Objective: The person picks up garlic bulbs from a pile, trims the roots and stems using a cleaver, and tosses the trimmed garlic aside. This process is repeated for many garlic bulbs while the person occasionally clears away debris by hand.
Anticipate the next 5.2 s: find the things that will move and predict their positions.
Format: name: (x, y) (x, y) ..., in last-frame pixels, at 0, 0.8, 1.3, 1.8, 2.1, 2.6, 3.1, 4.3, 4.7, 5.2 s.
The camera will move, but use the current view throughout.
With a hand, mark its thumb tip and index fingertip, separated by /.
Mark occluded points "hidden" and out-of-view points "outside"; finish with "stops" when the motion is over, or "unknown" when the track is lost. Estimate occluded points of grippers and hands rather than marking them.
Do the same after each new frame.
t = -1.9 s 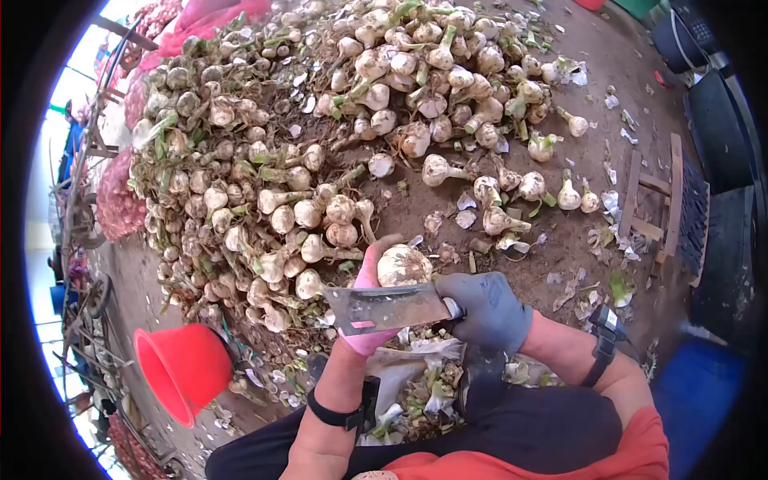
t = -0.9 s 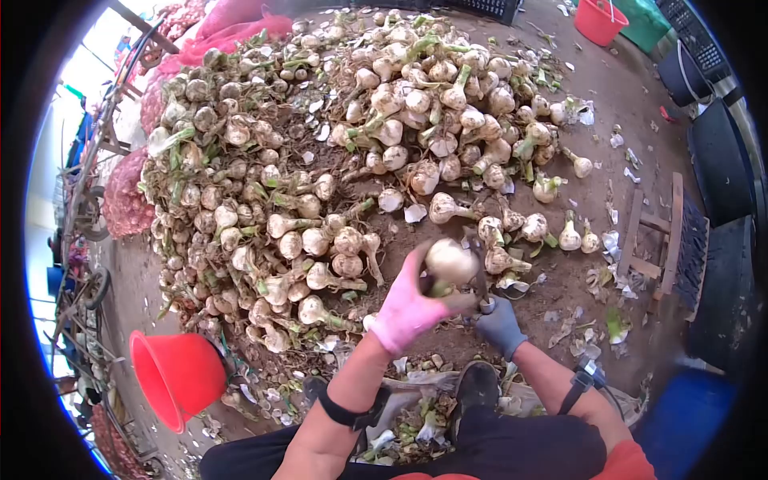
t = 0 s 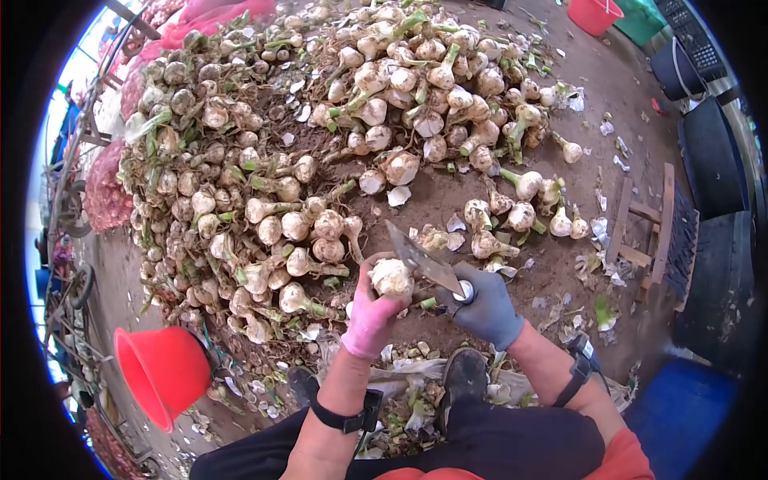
steel cleaver: (426, 264) (384, 296) (441, 247) (448, 247) (450, 270) (368, 318) (433, 254) (437, 244) (374, 296) (389, 318)
garlic bulb: (391, 278) (391, 267) (426, 326) (498, 139) hidden hidden hidden hidden hidden hidden
garlic bulb: (329, 223) (329, 223) (329, 223) (326, 222) (347, 237) (381, 281) (374, 272) (430, 178) (422, 179) (422, 179)
small garlic bulb: (352, 226) (352, 226) (352, 226) (352, 226) (352, 226) (352, 226) (352, 226) (387, 249) (384, 273) (387, 290)
left hand: (403, 297)/(395, 255) (418, 302)/(379, 247) (450, 354)/(435, 307) (341, 240)/(324, 209) (364, 252)/(340, 220) (409, 303)/(380, 261) (405, 280)/(375, 256) (397, 261)/(389, 234) (409, 292)/(388, 259) (419, 313)/(400, 279)
right hand: (438, 292)/(452, 286) (427, 314)/(429, 295) (464, 272)/(460, 262) (440, 296)/(447, 292) (433, 296)/(438, 287) (419, 328)/(416, 306) (448, 290)/(451, 278) (449, 292)/(456, 283) (426, 320)/(421, 295) (427, 307)/(427, 292)

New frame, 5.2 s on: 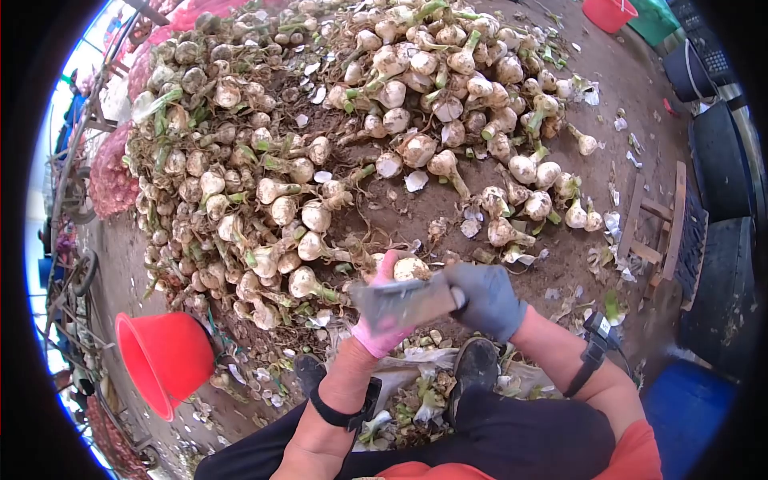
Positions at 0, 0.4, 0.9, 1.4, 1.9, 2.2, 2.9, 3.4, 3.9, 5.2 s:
steel cleaver: (406, 304) (455, 237) (412, 293) (479, 237) (414, 247) (424, 257) (410, 247) (390, 307) (491, 247) (407, 299)
small garlic bulb: (410, 271) (401, 247) (375, 251) (416, 89) (415, 95) stops
garlic bulb: (316, 216) (316, 216) (316, 216) (316, 216) (382, 264) (392, 263) (419, 260) (407, 259) (454, 223) (548, 132)
small garlic bulb: hidden hidden hidden hidden (387, 199) (387, 199) (387, 199) (387, 199) (387, 199) (421, 265)
left hand: (439, 298)/(421, 262) (429, 258)/(410, 235) (385, 249)/(395, 250) (381, 193)/(362, 169) (389, 245)/(377, 223) (408, 267)/(404, 245) (427, 278)/(412, 234) (423, 275)/(411, 239) (477, 236)/(461, 197) (446, 298)/(426, 255)
right hand: (446, 293)/(446, 277) (468, 278)/(471, 265) (442, 308)/(440, 292) (467, 273)/(475, 270) (443, 282)/(442, 265) (454, 272)/(454, 255) (453, 277)/(452, 259) (443, 308)/(444, 291) (474, 260)/(482, 255) (451, 284)/(451, 270)

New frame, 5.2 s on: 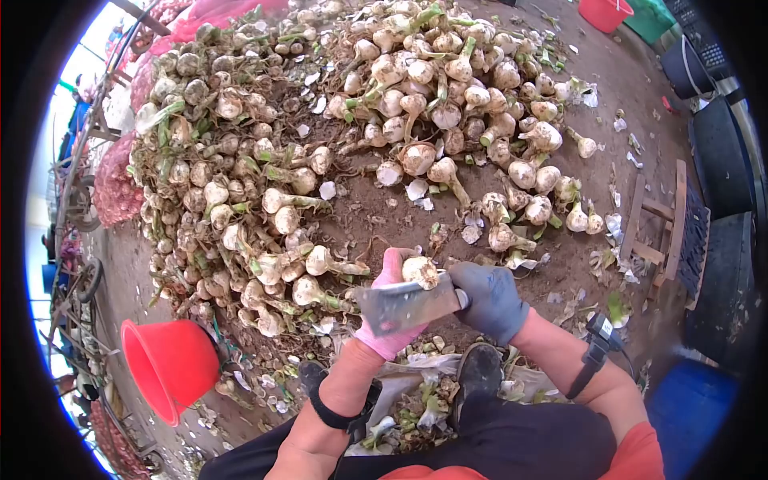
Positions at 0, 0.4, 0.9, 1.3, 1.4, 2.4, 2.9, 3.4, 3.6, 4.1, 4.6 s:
steel cleaver: (408, 306) (447, 246) (465, 225) (484, 248) (483, 259) (417, 263) (390, 309) (455, 226) (412, 266) (472, 225) (468, 261)
small garlic bulb: (419, 272) (396, 244) (393, 263) (478, 119) (498, 119) hidden hidden hidden hidden hidden hidden
garlic bulb: hidden hidden hidden hidden (401, 288) (398, 261) (410, 270) (419, 261) (418, 251) (432, 225) hidden
garlic bulb: (319, 260) (319, 260) (319, 260) (319, 260) (319, 260) (319, 260) (319, 260) (319, 260) (319, 260) (319, 260) (351, 255)
left hand: (446, 304)/(425, 262) (420, 248)/(401, 233) (396, 257)/(409, 248) (420, 274)/(396, 230) (406, 301)/(389, 267) (425, 284)/(395, 238) (436, 300)/(411, 248) (450, 286)/(423, 243) (442, 284)/(417, 240) (453, 256)/(411, 199) (360, 264)/(360, 252)
right hand: (451, 290)/(451, 277) (466, 283)/(467, 270) (472, 277)/(477, 264) (470, 279)/(479, 275) (468, 283)/(477, 279) (456, 293)/(457, 277) (446, 317)/(443, 297) (472, 269)/(474, 259) (452, 291)/(449, 272) (469, 270)/(476, 266) (452, 288)/(457, 279)

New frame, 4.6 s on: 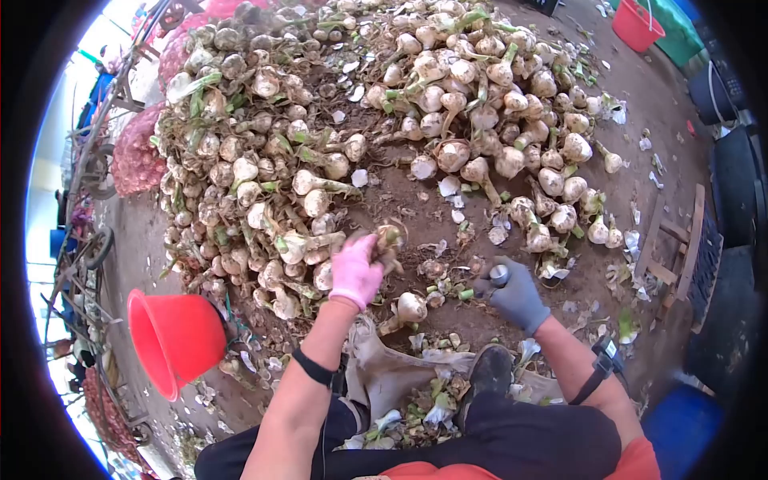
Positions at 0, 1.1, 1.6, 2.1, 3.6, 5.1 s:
steel cleaver: (496, 260) (439, 260) (417, 314) (490, 234) (484, 231) (479, 252)
garlic bulb: (382, 244) (454, 263) (436, 271) (443, 272) (464, 311) (541, 115)
garlic bulb: (325, 276) (325, 276) (325, 276) (325, 276) (325, 276) (357, 263)
left hand: (389, 253)/(389, 242) (463, 297)/(456, 259) (406, 250)/(439, 259) (461, 289)/(447, 255) (489, 334)/(475, 284) (371, 279)/(338, 248)
right hand: (477, 285)/(483, 277) (477, 295)/(478, 275) (464, 319)/(467, 301) (498, 284)/(500, 271) (503, 261)/(509, 256) (470, 287)/(476, 282)

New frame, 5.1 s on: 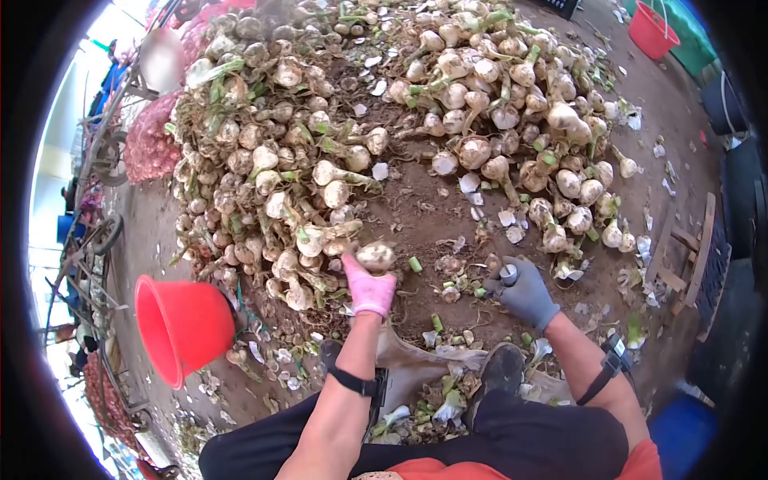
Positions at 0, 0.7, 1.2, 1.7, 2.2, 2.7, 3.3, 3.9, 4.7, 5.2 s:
steel cleaver: (498, 250) (432, 309) (509, 226) (456, 276) (511, 254) (500, 260) (508, 223) (447, 261) (507, 238) (505, 234)
garlic bulb: (562, 118) (559, 134) (559, 134) (559, 134) (559, 134) hidden hidden hidden hidden hidden
garlic bulb: (376, 256) (453, 270) (460, 284) (411, 248) (481, 169) (562, 137) hidden hidden hidden hidden
garlic bulb: (311, 240) (311, 240) (311, 240) (311, 240) (311, 240) (313, 234) (427, 263) (458, 249) (475, 299) (583, 122)
garlic bulb: hidden hidden hidden hidden hidden hidden (376, 226) (376, 226) (376, 226) (359, 221)
left hand: (389, 273)/(357, 241) (479, 306)/(461, 243) (502, 309)/(476, 264) (432, 256)/(437, 240) (479, 226)/(445, 169) (341, 246)/(339, 227) (454, 275)/(451, 251) (467, 281)/(462, 244) (476, 284)/(486, 276) (378, 239)/(372, 200)
right hand: (488, 284)/(494, 279) (480, 321)/(485, 299) (527, 260)/(529, 250) (479, 303)/(484, 282) (502, 277)/(504, 275) (485, 284)/(491, 278) (517, 263)/(521, 256) (493, 292)/(494, 272) (529, 264)/(527, 253) (500, 287)/(508, 282)

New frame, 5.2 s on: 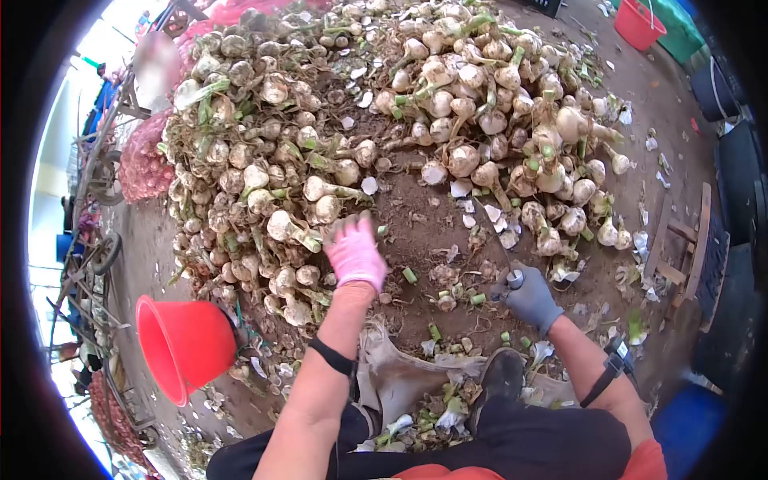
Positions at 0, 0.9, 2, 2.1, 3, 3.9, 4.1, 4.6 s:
steel cleaver: (497, 240) (426, 313) (485, 244) (458, 269) (488, 251) (416, 308) (429, 310) (462, 262)
garlic bulb: (350, 236) (445, 277) (416, 256) (397, 258) hidden hidden hidden hidden
garlic bulb: (281, 226) (281, 226) (281, 226) (281, 226) (286, 224) (424, 272) (429, 280) (396, 253)
left hand: (370, 252)/(362, 213) (465, 308)/(443, 261) (442, 267)/(409, 234) (414, 265)/(397, 244) (306, 235)/(269, 226) (449, 301)/(419, 253) (455, 308)/(428, 266) (417, 258)/(393, 235)
right hand: (495, 294)/(503, 288) (469, 312)/(478, 301) (500, 282)/(505, 269) (487, 297)/(490, 281) (478, 287)/(487, 283) (466, 316)/(464, 289) (470, 299)/(466, 281) (483, 294)/(485, 281)

